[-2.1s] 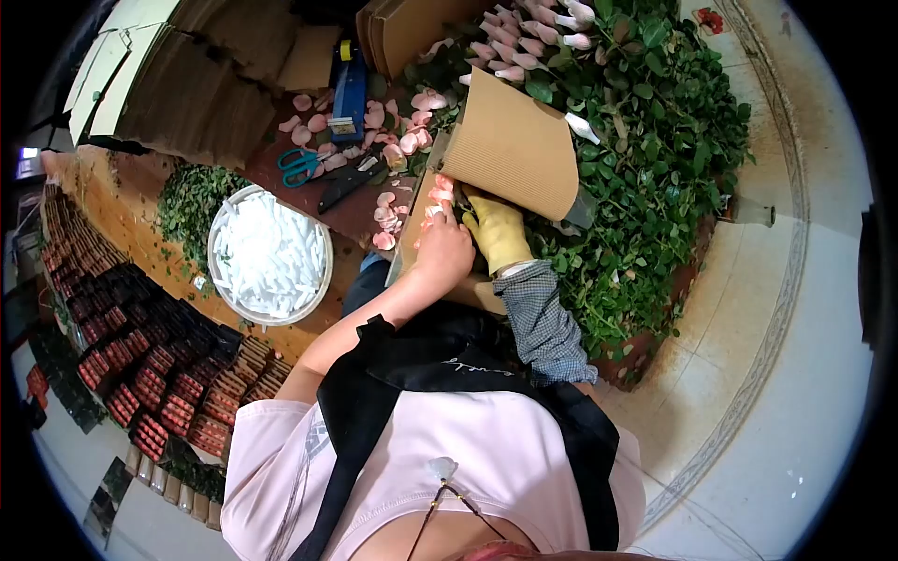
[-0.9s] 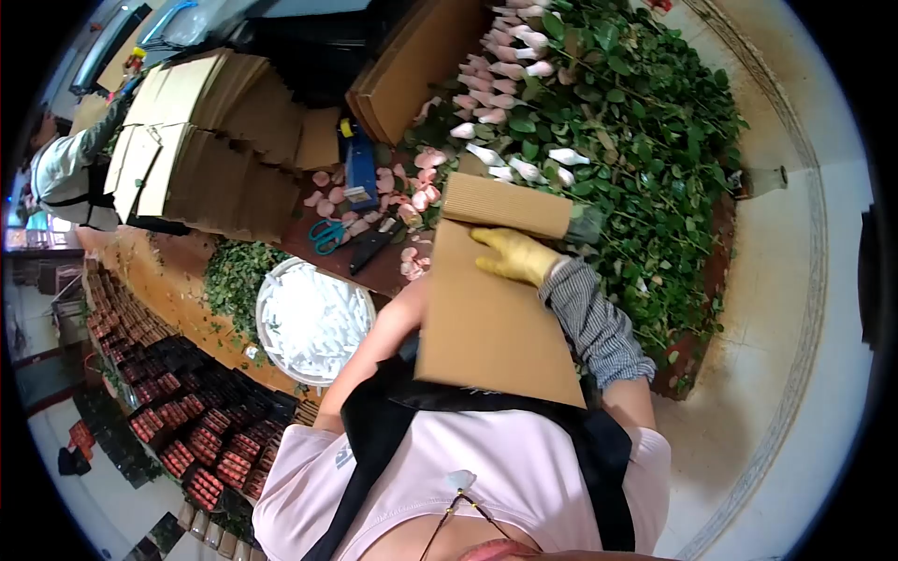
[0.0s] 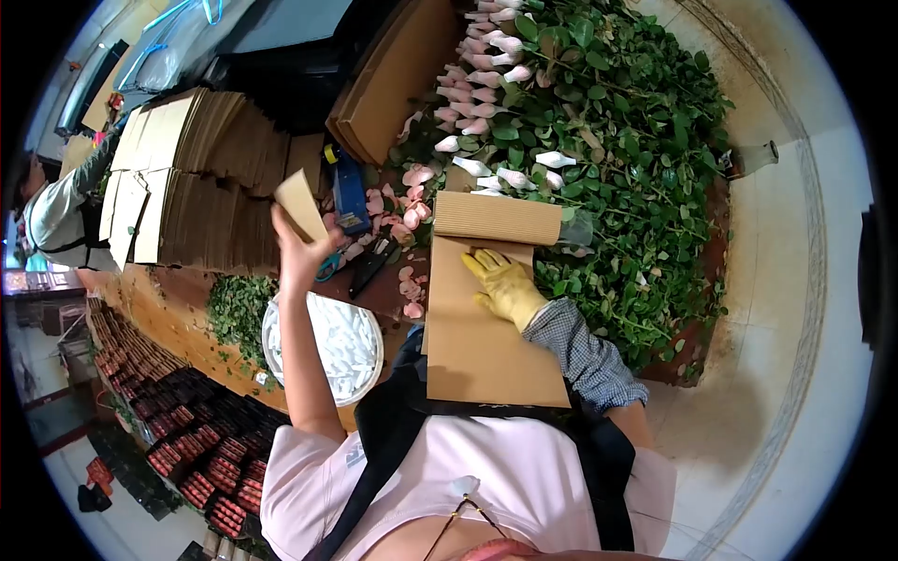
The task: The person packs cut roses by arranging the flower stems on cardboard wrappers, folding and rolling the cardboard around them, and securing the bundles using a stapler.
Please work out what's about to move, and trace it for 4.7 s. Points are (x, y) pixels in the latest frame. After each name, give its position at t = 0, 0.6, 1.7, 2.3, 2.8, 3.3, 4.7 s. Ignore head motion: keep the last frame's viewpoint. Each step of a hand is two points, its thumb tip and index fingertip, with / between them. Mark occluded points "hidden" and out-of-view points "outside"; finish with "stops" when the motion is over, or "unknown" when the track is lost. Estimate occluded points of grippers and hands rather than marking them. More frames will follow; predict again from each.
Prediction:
large corrugated cardboard wrapper: (487, 295) (487, 303) (491, 259) (500, 274) (509, 272) (506, 263) (503, 259)
small cardboard divider: (300, 205) (461, 270) (451, 274) (474, 272) (481, 272) (473, 257) (473, 257)
pink leafy rose: hidden hidden hidden (706, 331) (668, 306) (632, 338) (558, 309)
white mesh bud sleeve: hidden (643, 280) (643, 280) (643, 280) (624, 269) (495, 332) (446, 260)
left hand: (338, 228)/(292, 199) (457, 276)/(445, 274) (487, 352)/(489, 330) (473, 299)/(464, 294) (478, 303)/(471, 298) (475, 306)/(477, 283) (456, 301)/(454, 293)
right hand: (478, 298)/(469, 256) (495, 273)/(498, 266) (468, 299)/(457, 255) (582, 295)/(570, 260) (685, 311)/(684, 307) (638, 319)/(635, 310) (573, 296)/(571, 305)

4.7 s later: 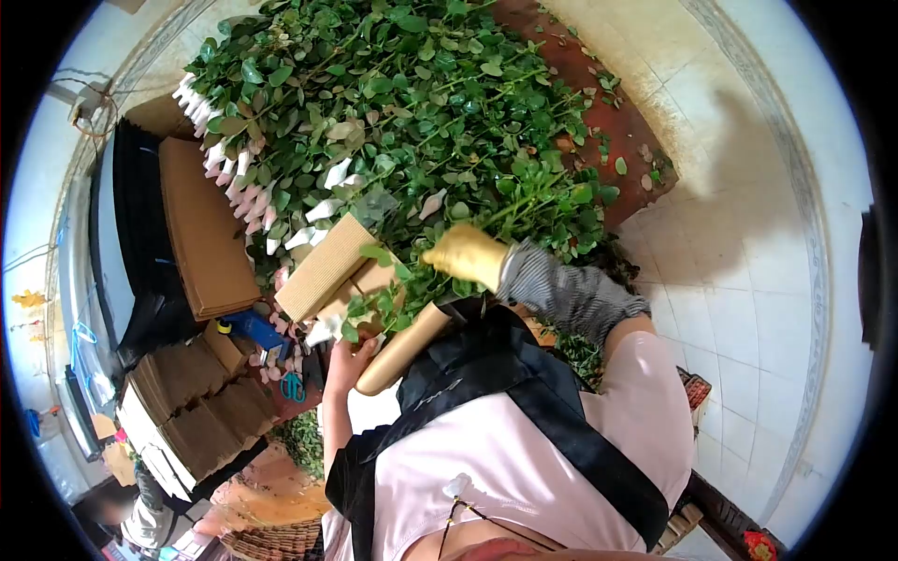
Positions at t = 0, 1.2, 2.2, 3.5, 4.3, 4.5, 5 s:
pink leafy rose: (435, 279) (451, 279) (455, 278) (451, 289) stops
pink leafy rose: (502, 170) hidden (501, 167) (438, 273) stops
pink leafy rose: hidden hidden hidden hidden (522, 145) (520, 131) (423, 262)
white mesh bud sleeve: (323, 331) (368, 344) (370, 342) stops
white mesh bud sleeve: (432, 205) hidden (433, 203) (357, 332) (352, 318) (351, 317) (359, 334)
white mesh bud sleeve: hidden hidden hidden hidden (432, 182) (396, 156) (329, 306)
left hand: (371, 341)/(368, 335) (379, 347)/(358, 325) (377, 347)/(359, 323) (367, 336)/(355, 324) (366, 337)/(359, 324) (366, 337)/(362, 323) (368, 335)/(347, 314)
right hand: (431, 259)/(445, 263) (375, 114)/(382, 94) (486, 152)/(479, 148) (438, 273)/(427, 263) (537, 134)/(533, 132) (557, 133)/(554, 121) (439, 259)/(434, 254)

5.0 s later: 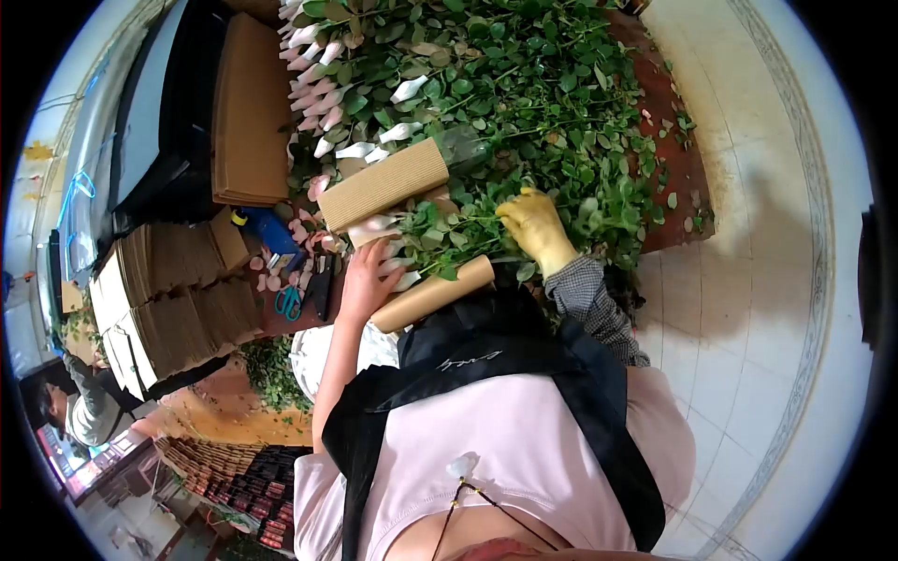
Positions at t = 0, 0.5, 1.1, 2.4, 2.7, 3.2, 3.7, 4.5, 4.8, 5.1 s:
pink leafy rose: (491, 250) (491, 250) (491, 250) (491, 250) (491, 250) (491, 250) (491, 250) (463, 253) (470, 249) (456, 254)
pink leafy rose: hidden (507, 120) (549, 108) (458, 219) (460, 229) (468, 215) (439, 204) stops
white mesh bud sleeve: (375, 226) (382, 243) stops
white mesh bud sleeve: hidden (407, 129) (445, 107) (360, 232) stops
left hand: (401, 269)/(387, 241) (399, 267)/(387, 236) (398, 269)/(386, 239) (399, 266)/(384, 239) (398, 267)/(385, 240) (399, 266)/(385, 239) (401, 267)/(387, 242) (374, 278)/(375, 290) (374, 284)/(376, 288) (348, 269)/(344, 274)
right hand: (503, 217)/(500, 210) (515, 166)/(510, 153) (592, 111)/(588, 100) (515, 221)/(513, 210) (517, 238)/(516, 223) (507, 208)/(509, 198) (496, 206)/(496, 182) (419, 279)/(420, 264) (427, 265)/(427, 263) (385, 272)/(381, 260)

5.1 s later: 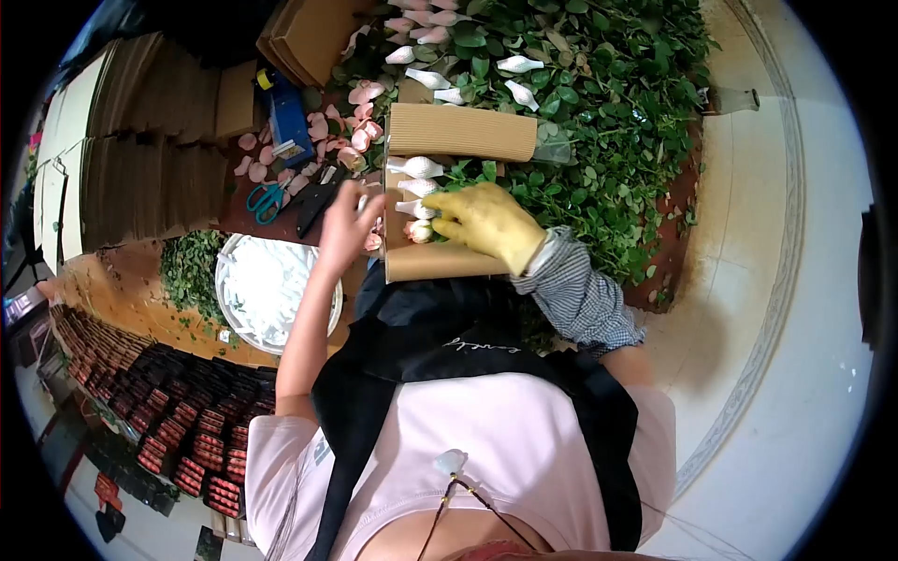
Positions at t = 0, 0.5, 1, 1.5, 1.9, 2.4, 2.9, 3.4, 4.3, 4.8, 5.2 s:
white mesh bud sleeve: (417, 168) (417, 168) (417, 168) (417, 168) (417, 168) (408, 172) (368, 225) hidden hidden hidden hidden
white mesh bud sleeve: hidden hidden (419, 160) (419, 160) (419, 160) (419, 160) (419, 160) (314, 232) hidden hidden hidden
left hand: (379, 197)/(367, 200) (372, 192)/(374, 201) (421, 190)/(407, 192) (377, 180)/(375, 189) (365, 184)/(361, 192) (408, 174)/(405, 161) (383, 197)/(376, 198) (315, 245)/(307, 245) (388, 203)/(387, 197) stops
right hand: (436, 223)/(433, 207) (453, 214)/(456, 215) (451, 199)/(458, 199) (449, 198)/(446, 197) (451, 195)/(463, 183) (459, 183)/(464, 180) (456, 180)/(467, 174) (457, 179)/(468, 173) (446, 224)/(441, 204) (431, 225)/(445, 213) (439, 239)/(443, 223)

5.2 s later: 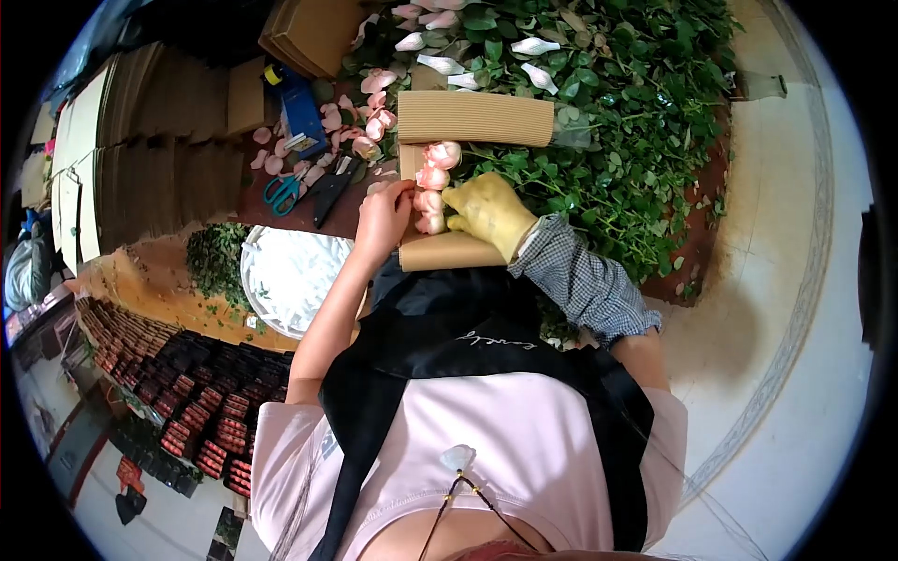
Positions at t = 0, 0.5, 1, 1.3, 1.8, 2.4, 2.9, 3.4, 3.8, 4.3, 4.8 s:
pink leafy rose: (526, 163) (526, 163) (526, 163) (526, 163) (526, 163) (517, 168) (508, 174) (507, 167) (526, 178) hidden hidden
pink leafy rose: (537, 160) (537, 160) (537, 160) (537, 160) (537, 160) (530, 156) (521, 161) (516, 153) (529, 162) hidden hidden
left hand: (402, 193)/(407, 184) (428, 206)/(432, 193) (407, 198)/(418, 189) (415, 203)/(424, 196) (451, 218)/(438, 211) (461, 217)/(449, 203) (466, 213)/(453, 194) (427, 188)/(429, 180) (404, 176)/(411, 165) (433, 186)/(436, 180) (437, 189)/(439, 192)
right hand: (455, 228)/(459, 212) (461, 221)/(464, 209) (446, 225)/(456, 222) (453, 228)/(455, 223) (448, 199)/(446, 190) (451, 178)/(459, 168) (460, 167)/(453, 149) (444, 168)/(437, 156) (446, 168)/(448, 146) (447, 169)/(450, 156) (518, 287)/(513, 264)

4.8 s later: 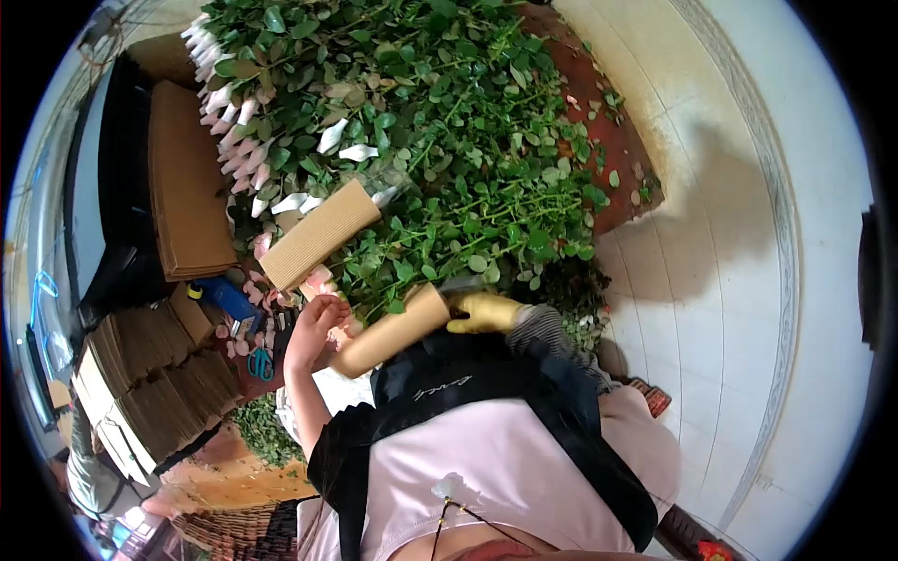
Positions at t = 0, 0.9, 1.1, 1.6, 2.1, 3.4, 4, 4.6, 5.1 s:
small cardboard divider: (191, 313) (191, 313) (187, 307) (229, 371) (335, 303) (339, 291) (335, 282) stops
pink leafy rose: hidden hidden hidden hidden hidden (433, 126) (432, 280) (437, 281) (440, 297)
pink leafy rose: hidden hidden hidden hidden hidden hidden (451, 144) (389, 159) (410, 274)
left hand: (333, 303)/(340, 302) (197, 336)/(185, 338) (207, 310)/(182, 316) (251, 381)/(221, 380) (335, 306)/(331, 320) (381, 334)/(354, 308) (364, 334)/(359, 317) (361, 329)/(352, 315) (351, 321)/(334, 301)
right hand: (447, 329)/(437, 312) (356, 302)/(320, 279) (356, 300)/(320, 278) (355, 300)/(320, 278) (357, 291)/(349, 278) (507, 133)/(497, 131) (451, 156)/(441, 127) (419, 134)/(405, 141) (425, 260)/(424, 261)

